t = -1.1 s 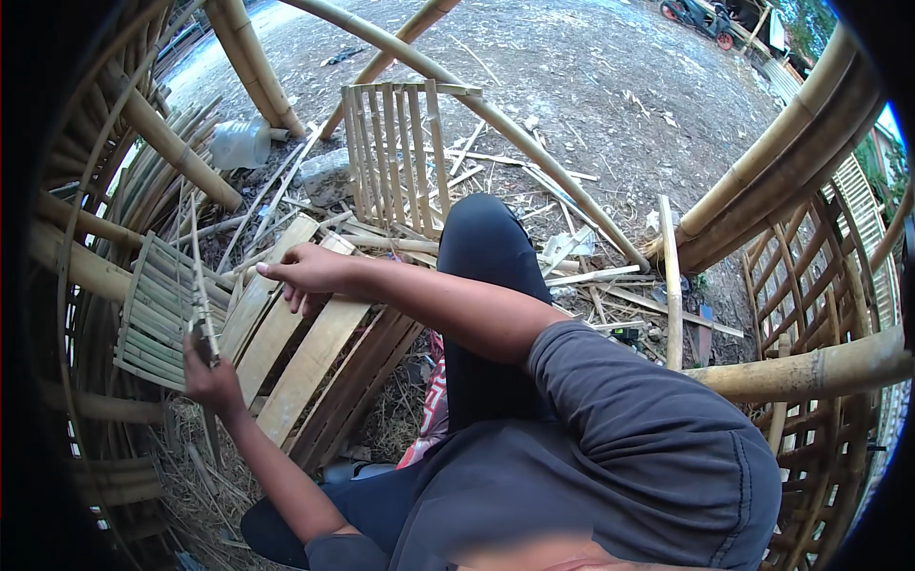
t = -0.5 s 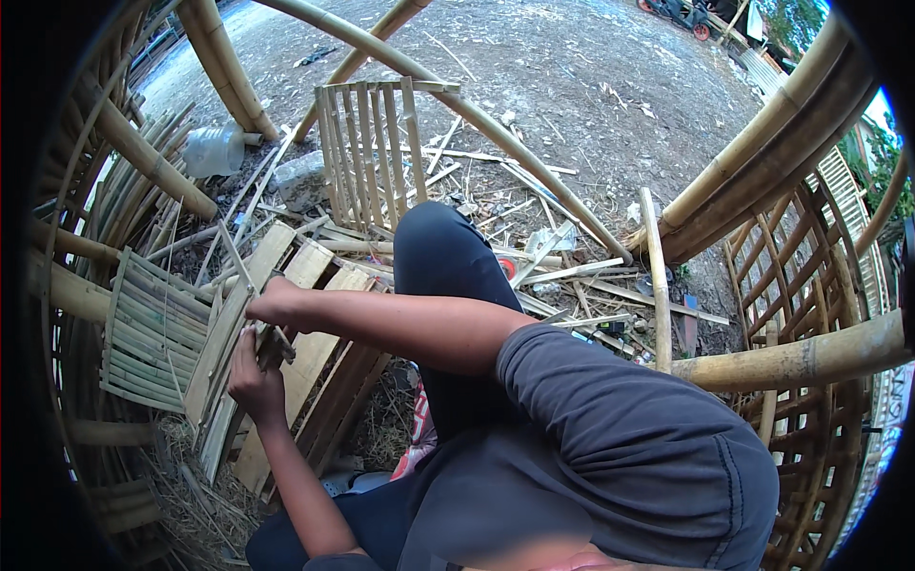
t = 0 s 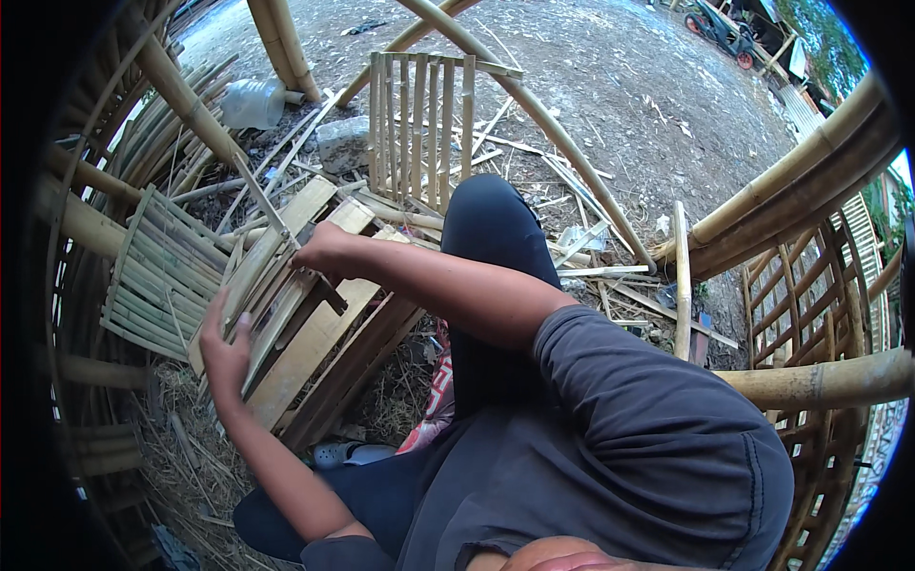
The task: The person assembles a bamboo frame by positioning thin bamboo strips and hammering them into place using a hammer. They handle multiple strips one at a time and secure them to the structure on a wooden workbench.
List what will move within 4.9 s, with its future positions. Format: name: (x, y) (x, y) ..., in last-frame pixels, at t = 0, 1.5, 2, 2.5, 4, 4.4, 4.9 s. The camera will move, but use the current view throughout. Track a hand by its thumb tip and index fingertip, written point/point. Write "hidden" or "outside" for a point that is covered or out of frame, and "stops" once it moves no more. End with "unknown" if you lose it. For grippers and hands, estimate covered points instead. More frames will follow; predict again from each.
partly assembled slatted bamboo frame: (262, 303) (253, 279) (382, 207) (421, 205) (323, 273) (237, 362) (243, 386)
left hand: (241, 321)/(222, 290) (155, 368)/(156, 360) (181, 284)/(179, 257) (219, 282)/(212, 247) (229, 355)/(230, 316) (192, 386)/(172, 374) (210, 385)/(201, 370)
right hand: (289, 268)/(308, 265) (340, 229)/(348, 227) (553, 209)/(548, 190) (595, 186)/(592, 199) (462, 227)/(457, 222) (344, 340)/(352, 326) (355, 407)/(371, 395)

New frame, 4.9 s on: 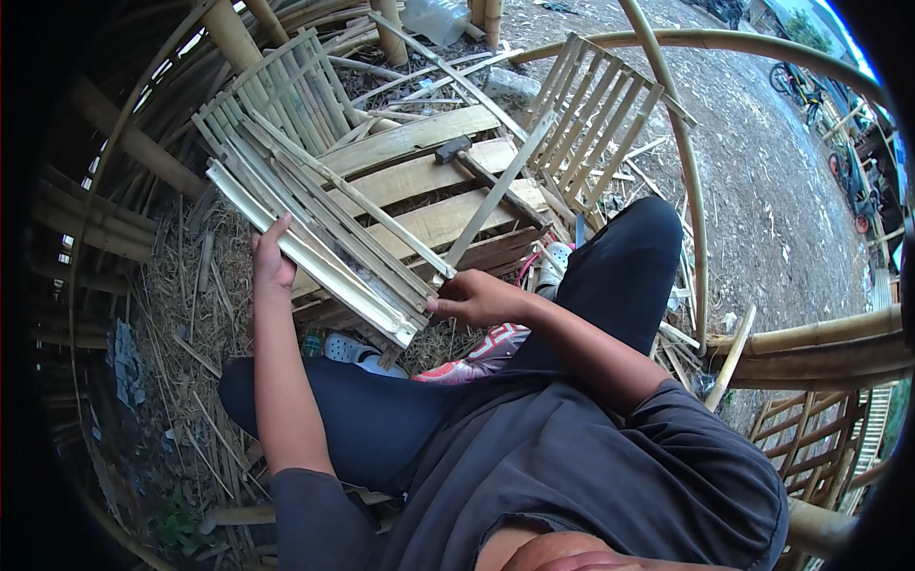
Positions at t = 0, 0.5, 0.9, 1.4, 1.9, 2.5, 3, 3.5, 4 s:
partly assembled slatted bamboo frame: (332, 233) (337, 238) (330, 234) (350, 214) (350, 214) (339, 187) (314, 178) stops
left hand: (293, 215)/(289, 199) (295, 229)/(290, 218) (292, 229)/(277, 215) (432, 264)/(434, 223) (418, 268)/(433, 230) (373, 255)/(390, 226) (336, 265)/(345, 242) (402, 249)/(409, 233) (410, 238)/(404, 229)
right hand: (436, 308)/(448, 308) (521, 166)/(538, 164) (511, 176)/(532, 174) (488, 180)/(503, 179) (487, 176)/(498, 175) (471, 177)/(485, 180) (440, 208)/(458, 220) (449, 212)/(461, 219) (453, 210)/(461, 216)

